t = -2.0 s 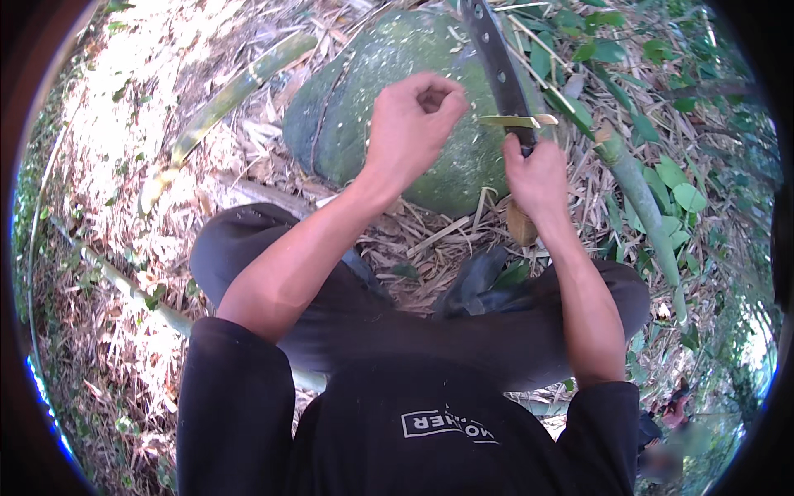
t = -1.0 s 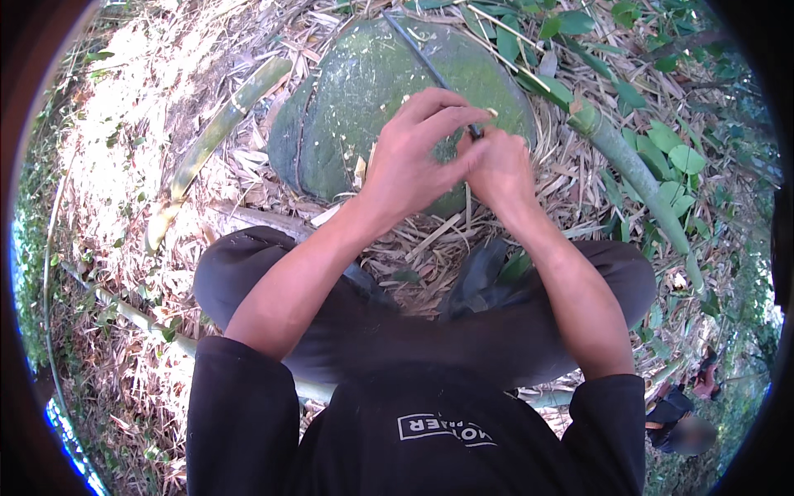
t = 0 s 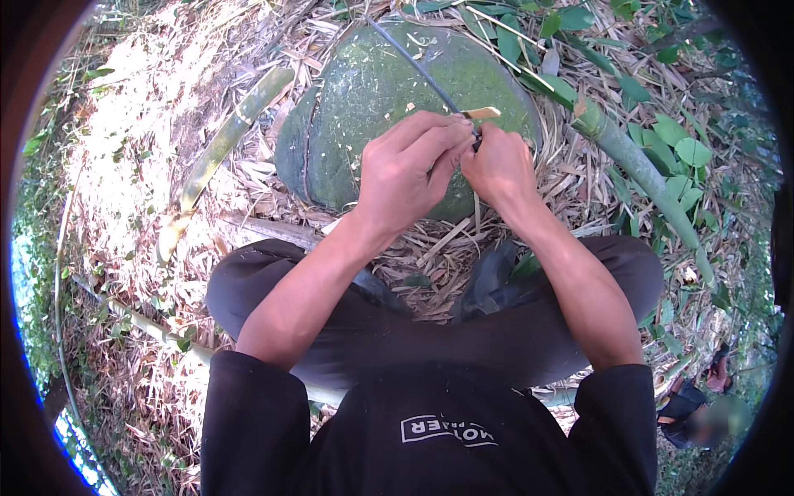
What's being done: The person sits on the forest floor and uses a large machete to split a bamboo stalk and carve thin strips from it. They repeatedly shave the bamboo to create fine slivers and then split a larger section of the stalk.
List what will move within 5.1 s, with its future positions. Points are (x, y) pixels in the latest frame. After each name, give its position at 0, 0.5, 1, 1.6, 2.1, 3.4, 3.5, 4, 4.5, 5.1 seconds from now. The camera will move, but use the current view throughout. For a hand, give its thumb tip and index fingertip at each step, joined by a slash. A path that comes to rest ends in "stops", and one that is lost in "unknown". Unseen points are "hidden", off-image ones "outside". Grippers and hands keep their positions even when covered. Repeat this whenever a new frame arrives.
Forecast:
large machete with holes in the blade: (444, 97) (448, 95) (467, 79) (426, 99) (434, 108) (422, 112) (404, 121) (448, 111) (461, 109) (513, 63)
short pale bamboo strip: (474, 115) (473, 110) (442, 102) (452, 113) (453, 113) (452, 127) (453, 126) (440, 123) (439, 135) (424, 109)
left hand: (463, 140)/(468, 130) (459, 139)/(463, 129) (428, 104)/(428, 95) (430, 126)/(428, 121) (429, 127)/(426, 121) (429, 152)/(432, 143) (428, 153)/(432, 144) (424, 137)/(424, 127) (422, 112)/(415, 88) (430, 123)/(445, 117)
right hand: (465, 134)/(483, 138) (469, 130)/(485, 138) (483, 122)/(493, 131) (456, 153)/(472, 151) (463, 154)/(478, 157) (458, 154)/(472, 150) (454, 160)/(469, 153) (472, 147)/(486, 148) (481, 147)/(493, 155) (504, 136)/(501, 152)

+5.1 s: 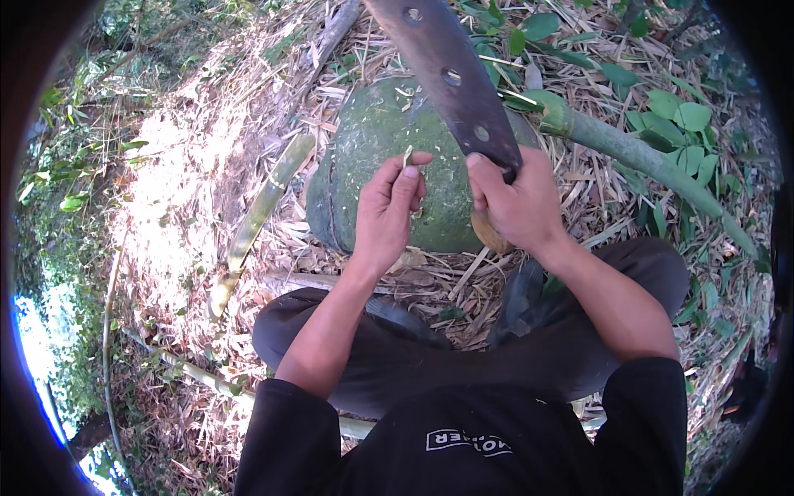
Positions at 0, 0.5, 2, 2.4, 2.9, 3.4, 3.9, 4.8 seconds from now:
large machete with holes in the blade: (464, 99) (437, 125) (439, 125) (440, 123) (438, 124) (437, 124) (435, 124) (433, 132)
short pale bamboo strip: (407, 159) (438, 153) (449, 154) stops
left hand: (413, 168)/(428, 161) (439, 162)/(444, 148) (452, 165)/(450, 150) (450, 164)/(449, 147) (451, 164)/(447, 151) (451, 163)/(450, 146) stops
right hand: (471, 164)/(476, 179) (464, 174)/(461, 157) (465, 171)/(467, 162) (464, 168)/(466, 160) (463, 165)/(465, 156) (464, 168)/(465, 160) (464, 169)/(465, 161) (463, 174)/(461, 165)

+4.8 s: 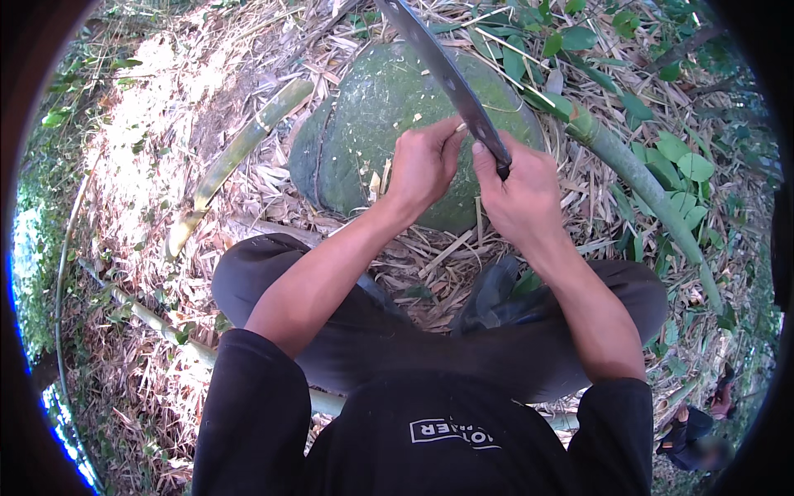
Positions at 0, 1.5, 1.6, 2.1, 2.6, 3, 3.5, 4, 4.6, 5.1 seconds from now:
large machete with holes in the blade: (463, 99) (460, 93) (462, 94) (450, 102) (439, 111) (460, 108) (435, 103) (431, 108) (444, 106) (451, 120)
short pale bamboo strip: (460, 128) (456, 120) (462, 118) (456, 124) (451, 136) (468, 137) (471, 172) (473, 189) (472, 182) (464, 172)
left hand: (458, 135)/(466, 118) (442, 134)/(439, 126) (448, 126)/(444, 114) (452, 129)/(448, 121) (448, 141)/(446, 135) (446, 151)/(445, 123) (434, 145)/(436, 126) (442, 134)/(435, 147) (448, 152)/(440, 155) (472, 166)/(469, 121)
right hand: (483, 149)/(481, 140) (478, 142)/(480, 147) (477, 142)/(479, 147) (468, 147)/(467, 144) (461, 160)/(460, 154) (478, 157)/(483, 159) (473, 191)/(474, 188) (473, 209)/(459, 170) (472, 204)/(462, 187) (476, 172)/(481, 165)

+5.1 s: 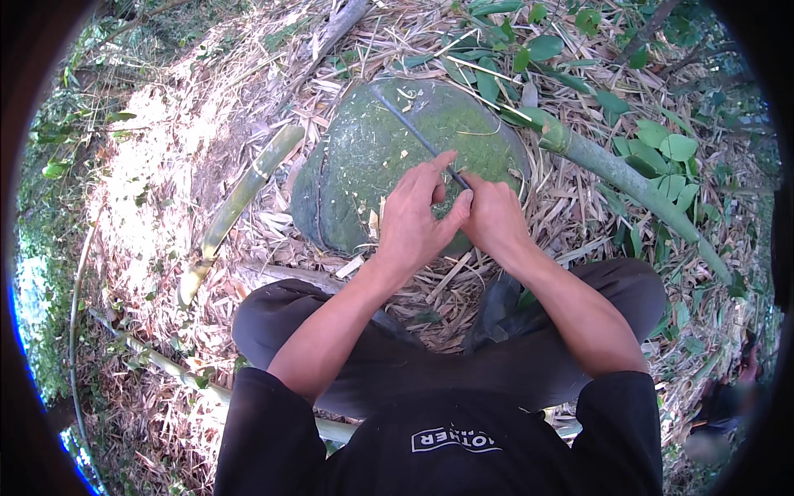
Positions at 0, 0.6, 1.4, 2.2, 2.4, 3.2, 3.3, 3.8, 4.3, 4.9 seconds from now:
large machete with holes in the blade: (433, 151) (429, 163) (433, 157) (434, 151) (433, 152) (431, 164) (431, 161) (404, 169) (384, 165) (428, 11)
short pale bamboo strip: (450, 199) (440, 190) (437, 184) (436, 180) (435, 180) (440, 190) (451, 197) (434, 167) (416, 160) (404, 139)
left hand: (456, 193)/(447, 152) (467, 217)/(469, 193) (466, 222)/(467, 192) (465, 213)/(466, 178) (465, 217)/(466, 179) (474, 224)/(467, 199) (459, 208)/(451, 197) (443, 187)/(450, 216) (420, 190)/(423, 238) (403, 194)/(393, 247)
right hand: (462, 197)/(467, 189) (464, 211)/(463, 191) (463, 206)/(462, 179) (463, 202)/(459, 180) (463, 203)/(456, 184) (463, 203)/(456, 160) (465, 200)/(462, 151) (464, 194)/(455, 126) (451, 176)/(463, 164) (487, 33)/(506, 36)

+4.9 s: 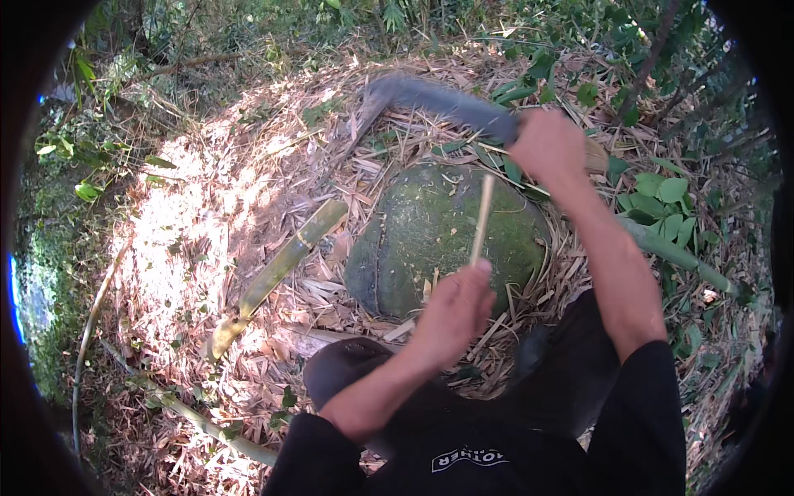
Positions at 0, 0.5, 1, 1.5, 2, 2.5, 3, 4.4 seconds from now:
large machete with holes in the blade: (478, 115) (536, 111) (554, 137) (573, 129) (582, 128) (631, 140) (645, 140) (557, 213)
short pale bamboo strip: (481, 223) (432, 203) (477, 223) (502, 224) (504, 218) (490, 267) (521, 204) (505, 265)
thin green bamboo sliver: hidden (446, 201) (518, 233) (548, 197) (557, 186) hidden hidden (552, 297)
left hand: (481, 261)/(474, 299) (441, 243)/(452, 266) (485, 265)/(499, 273) (528, 249)/(520, 254) (528, 245)/(533, 264) (499, 280)/(511, 290) (519, 223)/(529, 224) (517, 267)/(484, 244)
right hand: (522, 135)/(534, 134) (504, 171)/(509, 187) (531, 205)/(533, 210) (554, 177)/(555, 187) (562, 173)/(562, 188) (608, 160)/(610, 183) (623, 183)/(617, 197) (552, 274)/(550, 282)

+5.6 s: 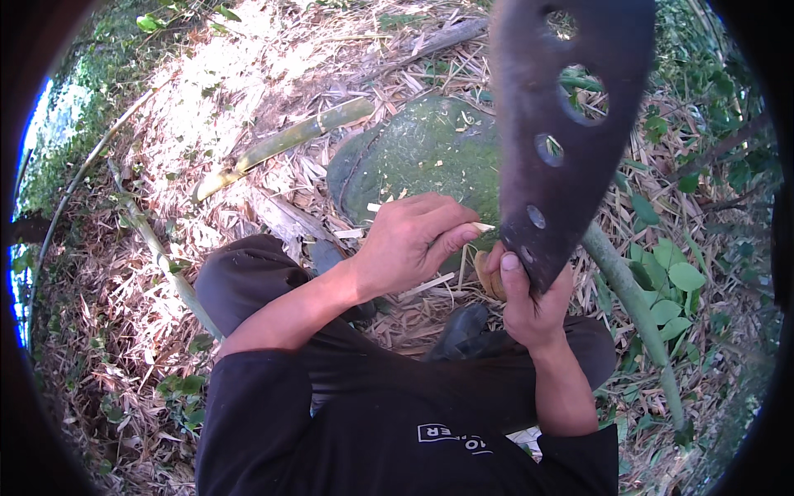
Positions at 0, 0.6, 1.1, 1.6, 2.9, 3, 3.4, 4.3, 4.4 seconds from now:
large machete with holes in the blade: (552, 161) (553, 181) (558, 181) (570, 195) (550, 185) (549, 185) (531, 183) (490, 164) (488, 162)
short pale bamboo strip: (478, 227) (480, 229) (480, 232) (429, 219) (424, 220) (424, 220) (425, 221) (484, 195) (484, 193)
left hand: (477, 231)/(472, 220) (483, 238)/(470, 227) (480, 243)/(474, 225) (479, 248)/(471, 230) (471, 253)/(464, 237) (471, 253)/(464, 237) (470, 249)/(463, 236) (483, 201)/(484, 195) (483, 200)/(485, 194)
right hand: (506, 254)/(511, 240) (494, 258)/(496, 248) (497, 254)/(498, 248) (496, 260)/(499, 249) (485, 266)/(485, 257) (485, 265)/(485, 257) (485, 263)/(487, 253) (498, 207)/(499, 195) (498, 205)/(498, 191)

